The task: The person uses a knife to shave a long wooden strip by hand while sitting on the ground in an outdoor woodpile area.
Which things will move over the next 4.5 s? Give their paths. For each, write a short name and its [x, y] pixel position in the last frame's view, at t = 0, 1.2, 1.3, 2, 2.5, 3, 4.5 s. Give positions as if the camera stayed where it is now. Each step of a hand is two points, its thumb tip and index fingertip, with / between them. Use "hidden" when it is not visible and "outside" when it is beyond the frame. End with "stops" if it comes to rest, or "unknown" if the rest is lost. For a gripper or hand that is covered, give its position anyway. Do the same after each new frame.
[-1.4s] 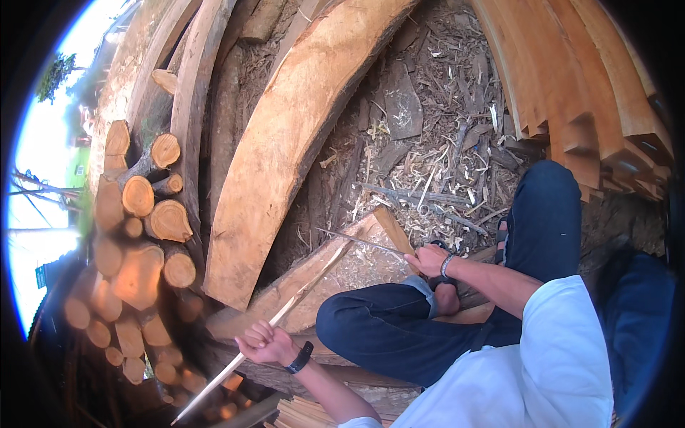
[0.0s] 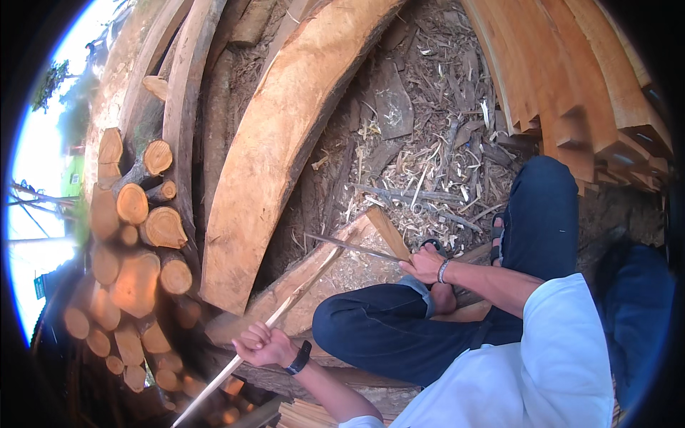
long-bladed knife: [364, 250] [376, 248] [370, 254] [372, 244] [365, 247] [375, 241] [339, 265]
right hand: [402, 264]/[419, 267] [407, 268]/[423, 273] [403, 273]/[421, 280] [404, 261]/[422, 268] [405, 261]/[421, 265] [406, 259]/[422, 265] [387, 269]/[406, 273]

